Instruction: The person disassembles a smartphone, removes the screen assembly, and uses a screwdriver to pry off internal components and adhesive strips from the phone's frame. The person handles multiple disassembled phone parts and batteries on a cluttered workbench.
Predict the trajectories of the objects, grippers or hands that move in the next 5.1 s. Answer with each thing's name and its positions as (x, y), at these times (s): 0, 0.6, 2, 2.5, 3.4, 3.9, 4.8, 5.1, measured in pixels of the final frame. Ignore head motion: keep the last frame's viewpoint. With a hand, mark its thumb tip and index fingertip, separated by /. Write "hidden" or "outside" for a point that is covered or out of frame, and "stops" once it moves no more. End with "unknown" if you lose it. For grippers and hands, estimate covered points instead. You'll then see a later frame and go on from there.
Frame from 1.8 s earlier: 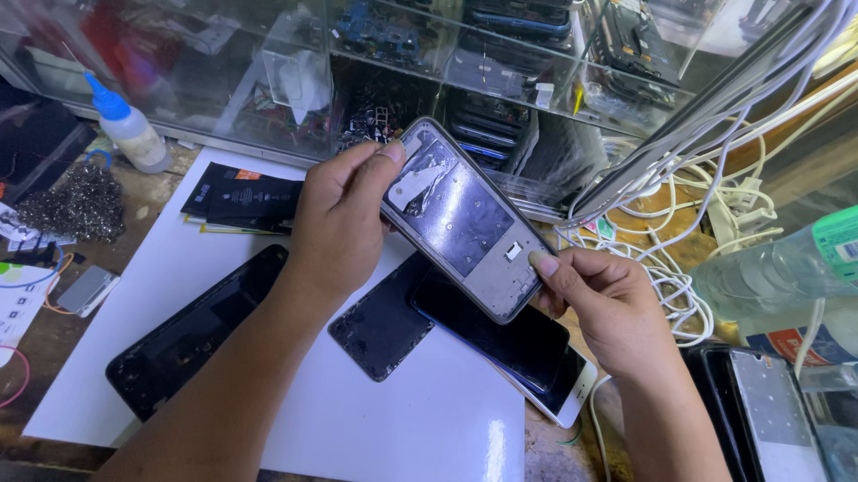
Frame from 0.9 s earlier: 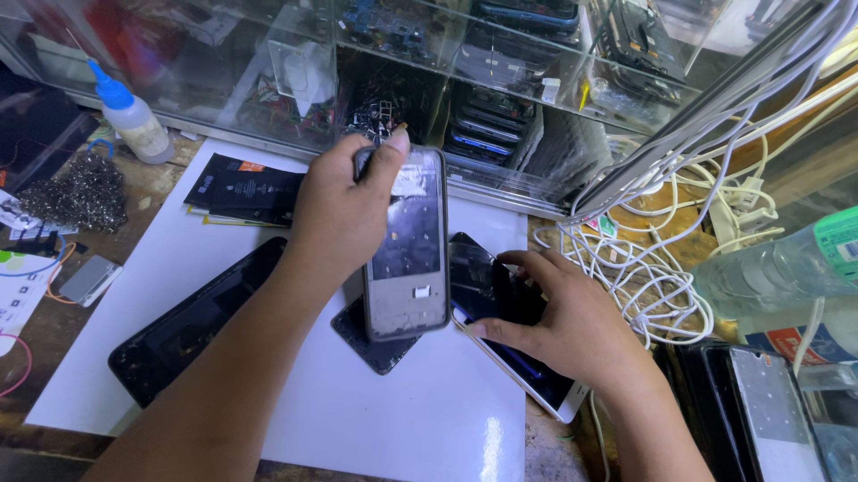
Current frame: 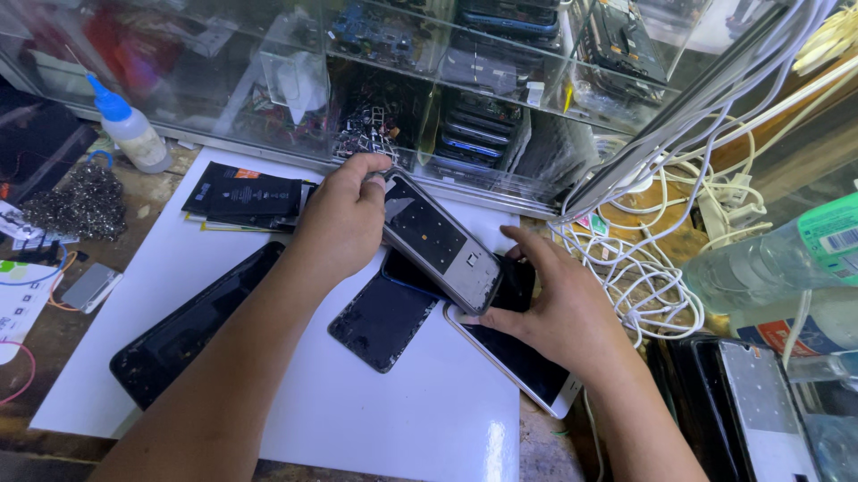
gray phone midframe with black patch: (432, 241) (409, 254) (401, 239) (379, 249) stops
black phone with blue edge: (463, 278) (449, 284) (461, 246) (464, 252) stops
white-bezel screen assembly: (516, 356) (516, 356) (494, 338) (499, 344) (530, 368) (560, 372) (620, 380) (634, 368)
orange screwdriver with yellow cap: hidden hidden hidden hidden hidden hidden outside (283, 441)
thin black display panel: (383, 319) (383, 319) (368, 330) (360, 334) (348, 339) stops
left hand: (373, 185)/(382, 171) (411, 232)/(380, 215) (439, 281)/(426, 199) (399, 406)/(379, 369) outside outside outside (320, 467)/(298, 462)
right hand: (468, 322)/(509, 224) (457, 317)/(493, 236) (457, 373)/(488, 293) (498, 383)/(504, 280) (527, 396)/(520, 315) (547, 411)/(567, 328) (615, 422)/(591, 325) (671, 399)/(581, 313)

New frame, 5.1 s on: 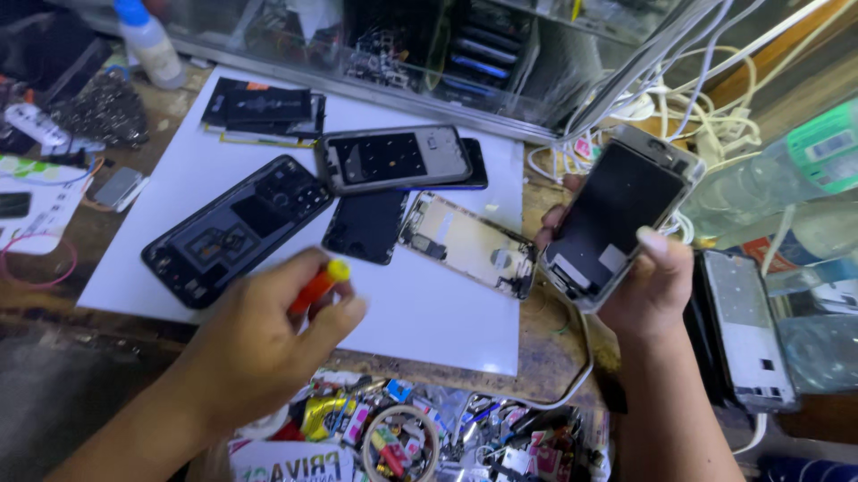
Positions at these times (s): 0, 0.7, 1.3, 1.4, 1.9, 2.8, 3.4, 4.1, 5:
white-bezel screen assembly: (621, 217) (622, 110) (578, 142) (577, 143) (528, 184) (487, 210) (475, 199) (488, 204) (505, 208)
gold and silver phone housing: (469, 245) (469, 245) (477, 263) (468, 275) (464, 250) stops
orange screwdriver with yellow cap: (316, 288) (491, 154) (486, 213) (482, 224) (422, 60) (442, 140) (422, 168) (422, 177) (417, 184)
left hand: (350, 306)/(329, 308) (491, 167)/(493, 162) (482, 221)/(484, 214) (476, 236)/(471, 231) (466, 41)/(429, 88) (468, 174)/(445, 96) (446, 193)/(418, 137) (446, 198)/(415, 144) (443, 204)/(415, 165)
right hand: (651, 235)/(576, 185) (691, 94)/(558, 105) (645, 112)/(542, 113) (641, 111)/(542, 116) (539, 179)/(515, 194) (480, 217)/(489, 173) (452, 249)/(442, 229) (483, 253)/(468, 235) (539, 198)/(528, 192)

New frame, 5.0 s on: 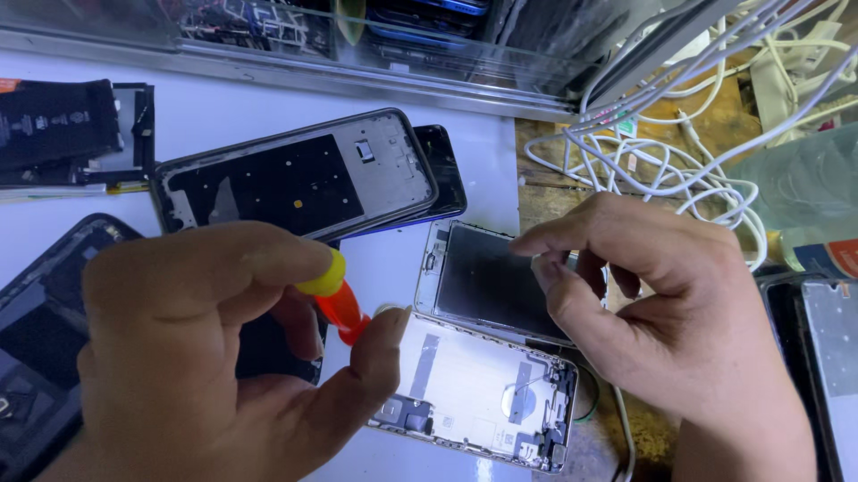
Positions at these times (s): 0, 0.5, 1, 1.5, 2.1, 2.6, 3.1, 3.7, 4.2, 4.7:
white-bezel screen assembly: (503, 284) (494, 274) (501, 269) stops
orange screwdriver with yellow cap: (339, 303) (364, 292) (369, 298) (376, 312) (369, 327) (363, 340) (391, 329) (397, 305) (383, 304) (384, 295)
left hand: (394, 329)/(329, 268) (407, 315)/(330, 252) (405, 319)/(347, 264) (413, 322)/(375, 267) (408, 366)/(397, 333) (410, 335)/(353, 317) (417, 351)/(369, 311) (418, 347)/(390, 278) (413, 321)/(377, 268) (419, 326)/(351, 255)
right hand: (559, 270)/(539, 253) (490, 350)/(461, 313) (461, 367)/(439, 344) (466, 375)/(440, 354) (460, 373)/(439, 352) (459, 371)/(445, 355) (460, 381)/(431, 346) (451, 375)/(427, 341) (452, 369)/(442, 316) (446, 365)/(438, 344)

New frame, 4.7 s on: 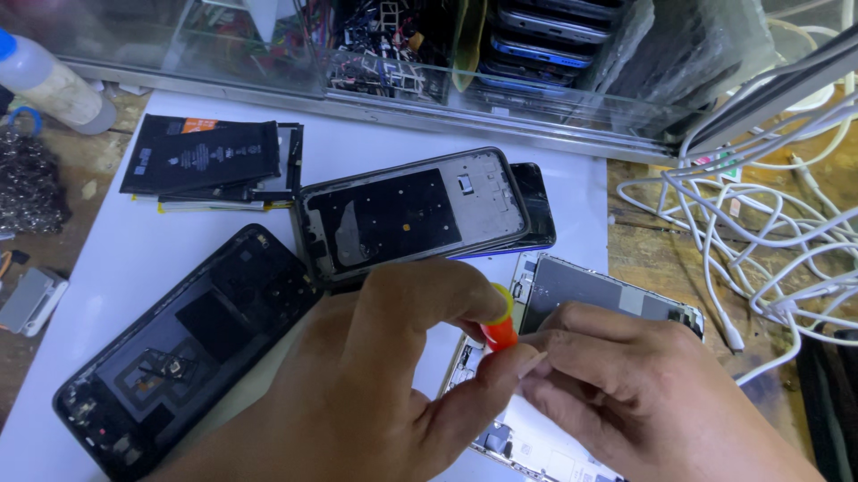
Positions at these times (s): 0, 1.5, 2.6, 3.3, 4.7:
orange screwdriver with yellow cap: (499, 329) (476, 337) hidden hidden (472, 370)
left hand: (527, 362)/(475, 290) (496, 348)/(477, 296) (501, 381)/(454, 349) (487, 422)/(462, 396) (515, 392)/(457, 344)
right hand: (530, 396)/(523, 372) (528, 409)/(518, 376) (526, 406)/(520, 375) (526, 414)/(507, 371) (530, 402)/(520, 378)

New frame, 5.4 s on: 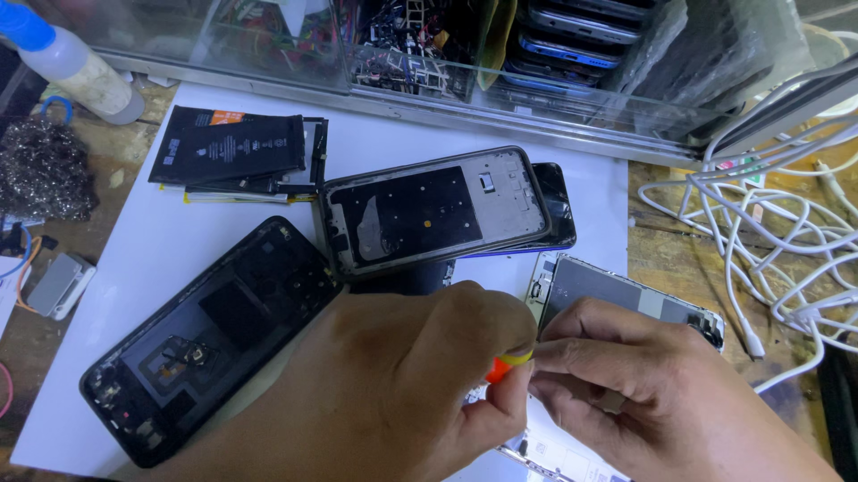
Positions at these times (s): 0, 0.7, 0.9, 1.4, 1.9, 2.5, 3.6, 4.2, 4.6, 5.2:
left hand: (519, 390)/(503, 330) (515, 403)/(509, 338) (518, 407)/(506, 340) (502, 416)/(503, 394) outside/(508, 430) (514, 422)/(493, 370) (524, 383)/(502, 336) (516, 405)/(507, 351) (524, 387)/(506, 347) (517, 420)/(486, 381)
right hand: (554, 409)/(527, 378) (552, 406)/(524, 379) (551, 406)/(522, 376) (558, 408)/(524, 370) (568, 412)/(527, 366) (557, 410)/(534, 377) (551, 411)/(540, 374) (540, 422)/(549, 404) (534, 431)/(528, 400) (536, 426)/(535, 401)

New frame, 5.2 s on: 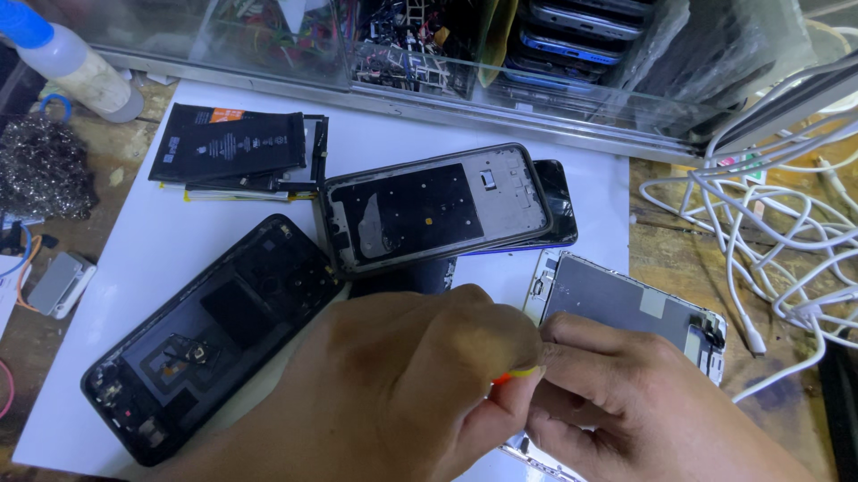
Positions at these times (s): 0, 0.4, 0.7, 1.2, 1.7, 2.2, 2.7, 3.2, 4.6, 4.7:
orange screwdriver with yellow cap: (505, 378) (522, 370) (523, 383) (524, 410) (514, 393) (506, 378) (518, 381) (519, 379) (515, 372) (513, 371)
left hand: (518, 417)/(488, 377) (517, 382)/(504, 343) (532, 395)/(509, 359) (545, 450)/(500, 387) (531, 399)/(508, 352) (529, 393)/(491, 357) (542, 395)/(496, 361) (532, 395)/(505, 352) (514, 397)/(503, 349) (516, 395)/(501, 345)
right hand: (537, 425)/(537, 400) (533, 423)/(539, 404) (540, 434)/(525, 418) (539, 446)/(547, 433) (533, 435)/(517, 410) (529, 435)/(522, 396) (518, 431)/(520, 404) (521, 430)/(521, 403) (539, 436)/(539, 390) (539, 438)/(534, 386)

